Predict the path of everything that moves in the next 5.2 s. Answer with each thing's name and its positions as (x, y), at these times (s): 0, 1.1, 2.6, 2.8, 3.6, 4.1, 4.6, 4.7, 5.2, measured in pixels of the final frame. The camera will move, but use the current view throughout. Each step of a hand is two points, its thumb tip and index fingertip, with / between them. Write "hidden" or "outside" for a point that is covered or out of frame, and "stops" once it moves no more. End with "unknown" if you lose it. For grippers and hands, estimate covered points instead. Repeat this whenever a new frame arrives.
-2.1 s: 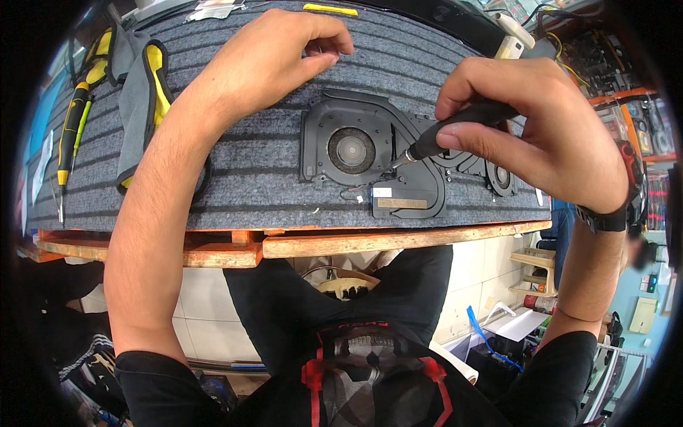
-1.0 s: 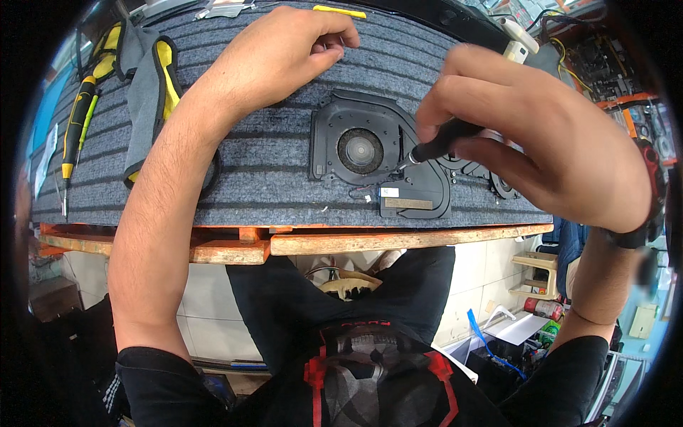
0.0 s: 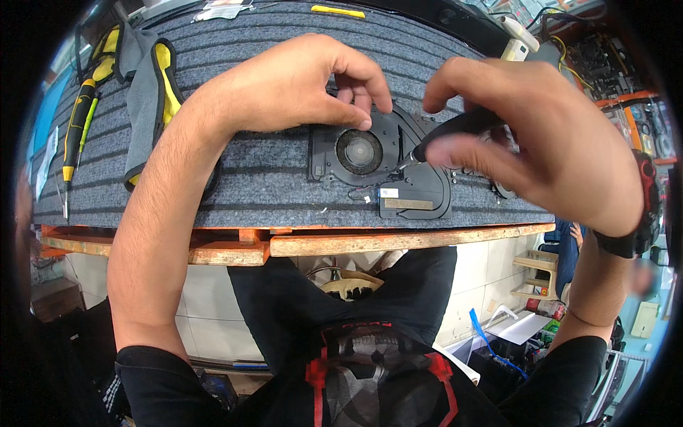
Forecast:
black precision screwdriver: (448, 132) (433, 141) hidden (417, 153) (422, 149) (415, 144) (423, 144) (424, 148) (432, 150)
left hand: (364, 129)/(376, 107) (361, 95)/(360, 86) outside outside outside outside (352, 164)/(368, 146) (353, 177)/(365, 159) (357, 191)/(364, 172)
right hand: (458, 151)/(450, 126) (451, 156)/(445, 119) (397, 174)/(382, 144) (408, 187)/(376, 126) (398, 178)/(407, 97) (393, 176)/(431, 97) (402, 179)/(465, 80) (413, 174)/(472, 84) (412, 181)/(470, 92)

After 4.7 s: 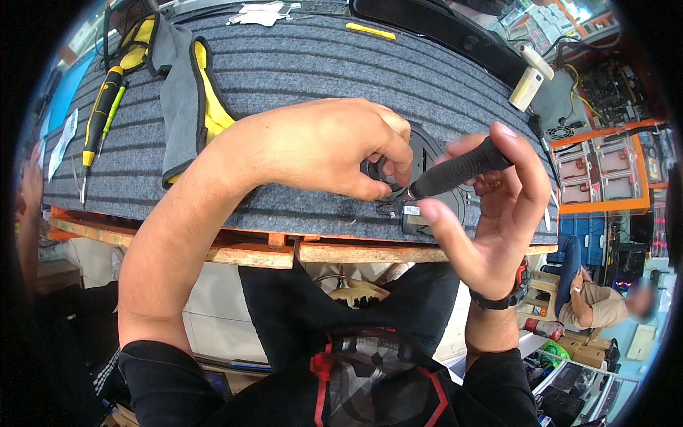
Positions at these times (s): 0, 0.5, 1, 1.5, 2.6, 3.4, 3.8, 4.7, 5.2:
black precision screwdriver: (450, 174) (457, 177) (494, 162) (432, 146) (396, 160) (393, 163) (419, 137) (558, 191) (545, 213)
left hand: (381, 193)/(393, 177) (383, 206)/(390, 189) (373, 160)/(376, 149) (351, 114)/(368, 102) (342, 117)/(359, 97) (348, 139)/(350, 128) (349, 161)/(361, 147) outside (314, 21)/(310, 18)
right hand: (437, 195)/(497, 123) (436, 202)/(494, 131) (482, 172)/(576, 116) (418, 167)/(486, 88) (409, 164)/(393, 141) (451, 155)/(414, 135) (451, 147)/(419, 125) (565, 210)/(571, 192) (552, 228)/(556, 214)

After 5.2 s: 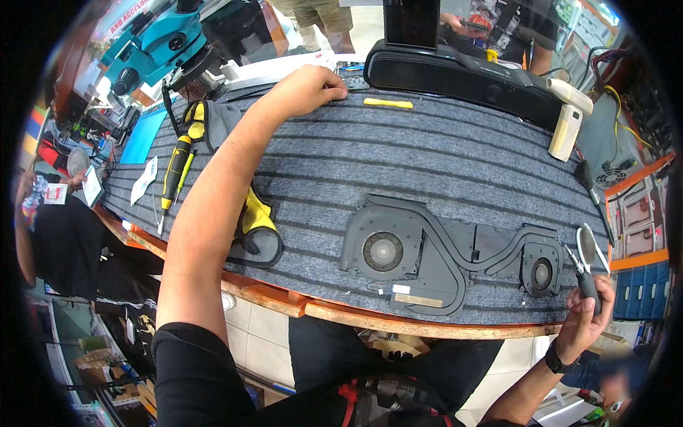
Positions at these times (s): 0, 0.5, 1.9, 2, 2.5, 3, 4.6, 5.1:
black precision screwdriver: (585, 282) (611, 273) (598, 237) (592, 241) (579, 237) (574, 240) (562, 237) (544, 228)
left hand: (342, 94)/(341, 90) (369, 121)/(366, 115) (363, 174)/(364, 168) (364, 176)/(367, 168) (367, 177)/(370, 169) (371, 177)/(373, 169) (391, 177)/(386, 167) (420, 224)/(433, 205)
right hand: (589, 300)/(597, 282) (633, 291)/(635, 256) (603, 236)/(635, 212) (596, 244)/(634, 215) (574, 241)/(617, 209) (566, 249)/(603, 207) (572, 240)/(574, 217) (560, 239)/(550, 209)

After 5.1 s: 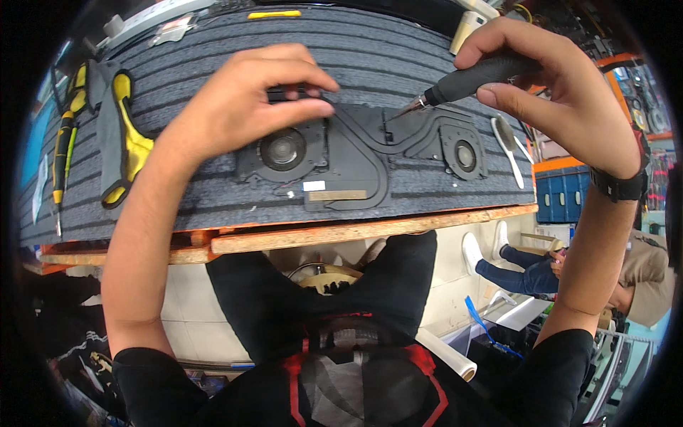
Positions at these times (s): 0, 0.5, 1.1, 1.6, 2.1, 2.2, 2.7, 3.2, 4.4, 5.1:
black precision screwdriver: (464, 83) (510, 134) (498, 148) (487, 148) (491, 149) (489, 149) (492, 148) (496, 145) (513, 169) (511, 168)
left hand: (318, 112)/(330, 89) (312, 91)/(308, 90) (292, 79)/(290, 78) (288, 73)/(286, 75) (287, 80)/(287, 78) (286, 79)/(286, 78) (288, 79)/(286, 80) (298, 92)/(302, 84) (303, 90)/(302, 89) (295, 87)/(292, 85)
right hand: (486, 93)/(468, 64) (527, 145)/(519, 122) (509, 151)/(510, 132) (499, 147)/(500, 132) (508, 149)/(503, 130) (509, 146)/(506, 127) (510, 155)/(503, 128) (515, 153)/(506, 132) (521, 169)/(526, 162) (519, 164)/(529, 163)

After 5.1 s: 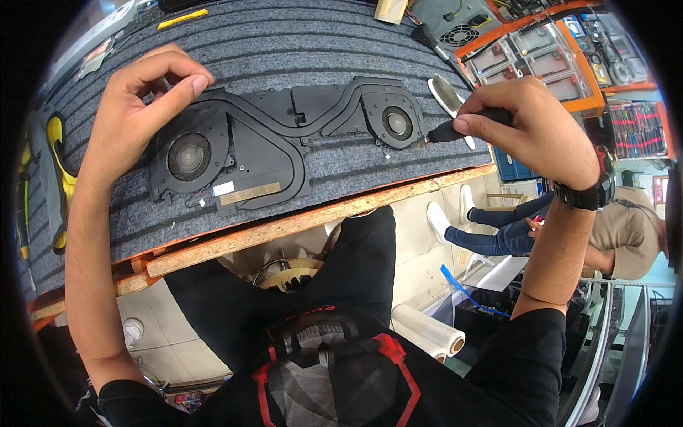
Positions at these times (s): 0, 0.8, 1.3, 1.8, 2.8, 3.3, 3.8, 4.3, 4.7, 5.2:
black precision screwdriver: (454, 129) (451, 128) (456, 125) (453, 121) (350, 31) (475, 118) (469, 117) stops
left hand: (196, 89)/(197, 87) (198, 89)/(200, 87) (200, 91)/(199, 90) (204, 96)/(203, 91) (219, 115)/(221, 106) (199, 90)/(200, 86) stops
right hand: (461, 123)/(476, 121) (468, 123)/(460, 106) (465, 126)/(458, 108) (464, 121)/(461, 108) (375, 28)/(367, 8) (483, 108)/(488, 106) (475, 107)/(482, 106) (474, 104)/(484, 107) (471, 111)/(481, 110) (477, 114)/(472, 99)

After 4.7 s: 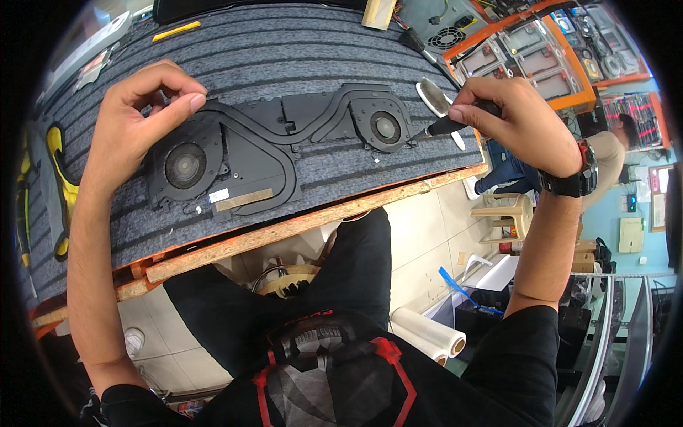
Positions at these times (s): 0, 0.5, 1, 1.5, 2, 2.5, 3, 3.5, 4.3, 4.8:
black precision screwdriver: (451, 122) (451, 118) (447, 117) (449, 118) (449, 103) (340, 38) (336, 15) (377, 24) (342, 38) (326, 38)
left hand: (195, 103)/(194, 100) (195, 101)/(195, 99) (193, 99)/(193, 99) (199, 100)/(197, 100) (194, 107)/(195, 99) (212, 93)/(224, 84) (191, 83)/(195, 82) (132, 50)/(129, 46) (132, 47)/(130, 46) (184, 164)/(186, 96)
right hand: (456, 112)/(468, 110) (464, 114)/(458, 100) (455, 110)/(450, 96) (460, 104)/(458, 96) (461, 102)/(460, 89) (367, 36)/(360, 17) (361, 11)/outside (393, 30)/(390, 19) (369, 45)/(362, 30) (352, 78)/(346, 44)

